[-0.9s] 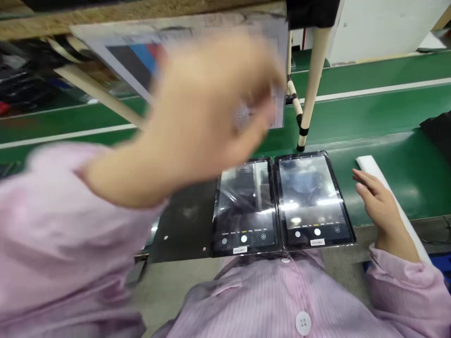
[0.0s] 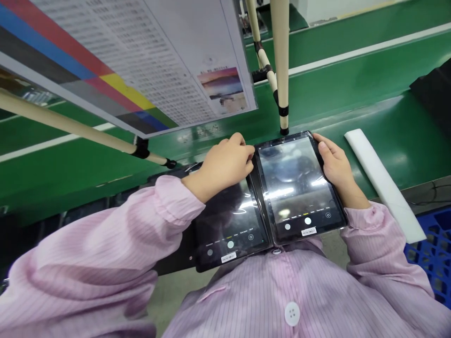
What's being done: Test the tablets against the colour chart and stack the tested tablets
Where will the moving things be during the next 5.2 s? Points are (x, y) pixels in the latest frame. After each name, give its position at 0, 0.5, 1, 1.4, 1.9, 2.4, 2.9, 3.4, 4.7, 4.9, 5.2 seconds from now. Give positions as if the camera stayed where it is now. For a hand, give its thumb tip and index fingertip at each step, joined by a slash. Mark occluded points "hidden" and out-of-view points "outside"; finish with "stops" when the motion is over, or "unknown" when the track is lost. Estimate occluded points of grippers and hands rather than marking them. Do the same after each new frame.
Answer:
black tablet: (227, 216) (227, 216) (227, 216) (227, 216) (226, 209) (123, 178) (146, 164) (129, 180) (173, 229) stops
black tablet: (300, 187) (297, 188) (302, 184) (293, 199) (293, 199) (293, 199) (293, 199) (293, 199) (293, 199) (293, 199) (313, 201)
left hand: (247, 161)/(248, 162) (248, 160)/(247, 159) (201, 196)/(209, 183) (185, 231)/(177, 203) (184, 221)/(198, 207) (68, 268)/(70, 217) (209, 231)/(94, 217) (140, 256)/(100, 213) (136, 235)/(134, 210) (269, 244)/(260, 203) (293, 251)/(277, 196)
right hand: (318, 140)/(309, 135) (323, 144)/(310, 138) (328, 149)/(318, 139) (296, 225)/(282, 186) (270, 241)/(256, 199) (197, 192)/(200, 168) (184, 191)/(194, 180) (174, 197)/(187, 188) unknown

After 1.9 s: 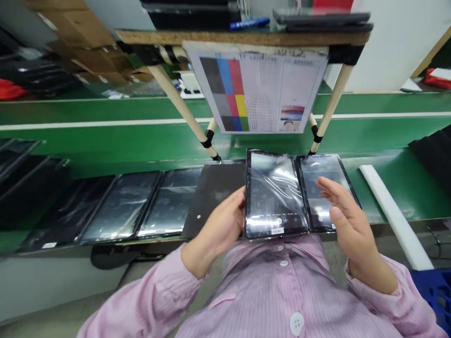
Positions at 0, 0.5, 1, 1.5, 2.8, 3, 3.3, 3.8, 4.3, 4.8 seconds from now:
black tablet: (275, 193) (244, 149) (250, 146) (244, 151) (238, 197) stops
black tablet: (327, 191) (327, 191) (327, 191) (327, 191) (327, 191) (327, 191) (347, 193) (259, 159) (251, 152) (250, 151)
left hand: (252, 191)/(255, 187) (200, 192)/(195, 166) (257, 208)/(200, 172) (225, 204)/(201, 171) (215, 193)/(211, 178) (305, 227)/(298, 197) (332, 226)/(315, 191) (261, 218)/(201, 179) (263, 211)/(195, 181) (257, 215)/(201, 179)
right hand: (326, 204)/(318, 178) (294, 162)/(277, 156) (287, 160)/(272, 163) (286, 160)/(269, 166) unknown

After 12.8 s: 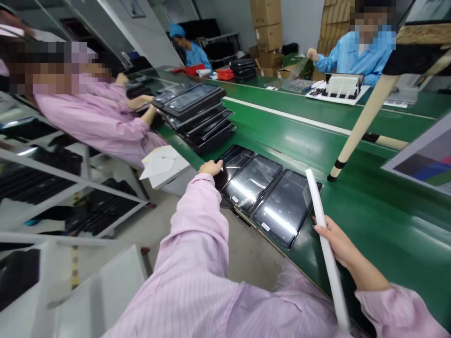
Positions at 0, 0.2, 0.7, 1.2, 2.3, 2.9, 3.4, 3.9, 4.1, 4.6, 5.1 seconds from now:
white foam strip: (327, 249) (334, 251) outside outside outside outside outside outside outside outside outside
black tablet: (231, 166) (235, 171) (322, 244) (384, 271) (384, 271) (384, 271) (384, 271) (384, 271) (384, 271) (349, 252) (350, 250)
black tablet: (252, 182) (262, 187) (382, 284) (430, 312) stops
black tablet: (287, 206) (299, 210) outside outside outside outside stops
left hand: (226, 163)/(221, 161) (227, 170)/(223, 170) (302, 231)/(290, 228) (393, 237)/(390, 223) outside outside/(440, 324) outside/(377, 323) (400, 266)/(403, 239) (328, 234)/(320, 217) (317, 238)/(309, 222) (322, 298)/(337, 291)
right hand: (313, 225)/(313, 225) (320, 230)/(319, 227) outside outside outside outside outside outside outside outside unknown

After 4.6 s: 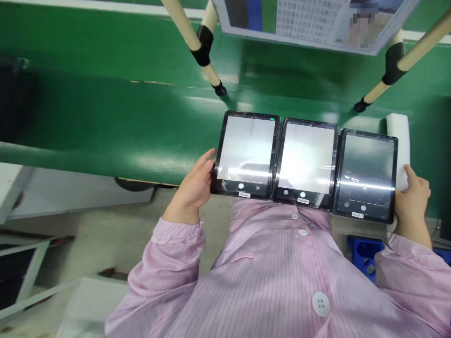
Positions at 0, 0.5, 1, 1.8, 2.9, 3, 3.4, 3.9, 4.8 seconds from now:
white foam strip: (400, 164) (369, 166) (330, 168) (327, 166) (385, 193) (387, 193) (387, 196) (417, 195) (415, 196)
left hand: (213, 158)/(216, 150) (227, 200)/(236, 188) (232, 209)/(238, 191) (156, 178)/(165, 152) (286, 209)/(296, 200) (287, 208)/(296, 201) (324, 211)/(336, 206) (356, 215)/(362, 205) (369, 218)/(373, 212)

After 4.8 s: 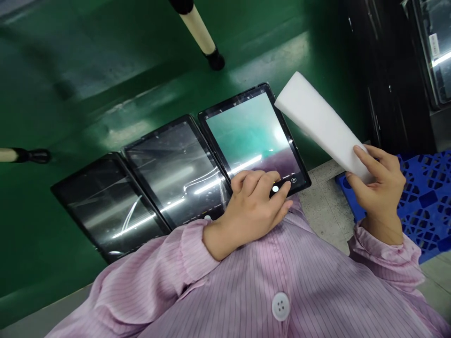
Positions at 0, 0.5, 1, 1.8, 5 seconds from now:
white foam strip: (331, 133) (324, 151) (339, 153) (343, 151) (292, 163)
left hand: (286, 197)/(289, 185) (267, 213)/(275, 196) (266, 210)/(274, 195) (223, 222)/(239, 204) unknown
right hand: (348, 170)/(353, 148) (343, 169)/(337, 152) (355, 171)/(350, 155) (356, 171)/(350, 155) unknown

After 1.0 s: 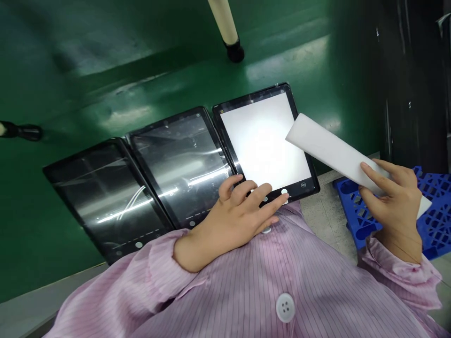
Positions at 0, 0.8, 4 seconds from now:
white foam strip: (356, 164) (359, 163) (314, 172)
left hand: (273, 212)/(283, 198) (230, 222)/(249, 205) unknown

